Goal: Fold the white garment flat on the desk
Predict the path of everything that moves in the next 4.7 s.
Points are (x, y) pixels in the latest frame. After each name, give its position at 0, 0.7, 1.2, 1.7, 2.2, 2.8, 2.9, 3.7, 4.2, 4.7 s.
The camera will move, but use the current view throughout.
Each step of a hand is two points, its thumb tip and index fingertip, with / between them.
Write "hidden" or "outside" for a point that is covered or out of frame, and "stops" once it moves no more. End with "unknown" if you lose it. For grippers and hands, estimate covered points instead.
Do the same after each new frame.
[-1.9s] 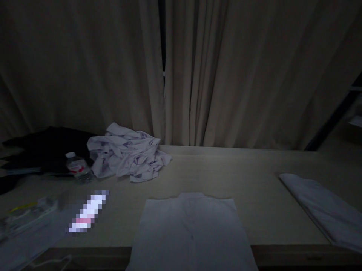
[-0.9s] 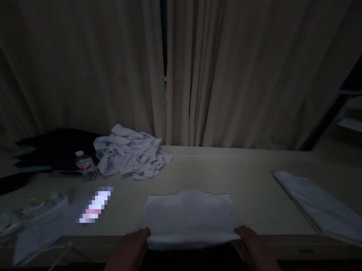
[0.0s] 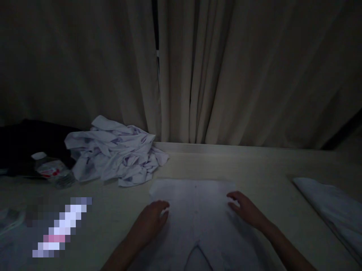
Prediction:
white collared shirt: (196, 222) (196, 227) (197, 228) (197, 231) (196, 229) (198, 221) (198, 222) (197, 224) stops
left hand: (166, 211)/(169, 205) (133, 251)/(131, 249) (137, 247)/(135, 247) (129, 261)/(132, 264) (155, 217)/(150, 221) (156, 195)/(154, 196) (158, 194)/(156, 196) outside/(173, 267) (177, 240)/(174, 244) (180, 263)/(176, 269)
right hand: (231, 202)/(228, 195) (254, 241)/(260, 236) (246, 240)/(246, 232) (249, 240)/(248, 235) (236, 219)/(239, 223) (239, 202)/(239, 205) (238, 201)/(238, 203) (218, 268)/outside (225, 238)/(226, 242) (235, 242)/(241, 254)

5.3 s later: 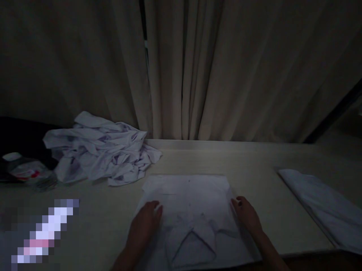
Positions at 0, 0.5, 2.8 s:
white collared shirt: (189, 218) (188, 206) (190, 215)
left hand: (160, 209)/(159, 205) (150, 184)/(150, 188) outside
right hand: (234, 200)/(237, 199) (225, 183)/(224, 186) outside

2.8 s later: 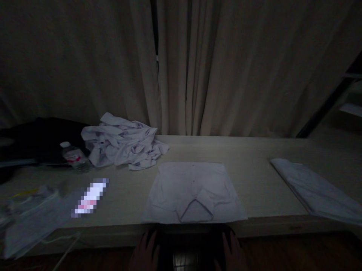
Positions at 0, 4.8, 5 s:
right hand: (219, 256)/(222, 235) (222, 264)/(228, 241) (226, 255)/(230, 239)

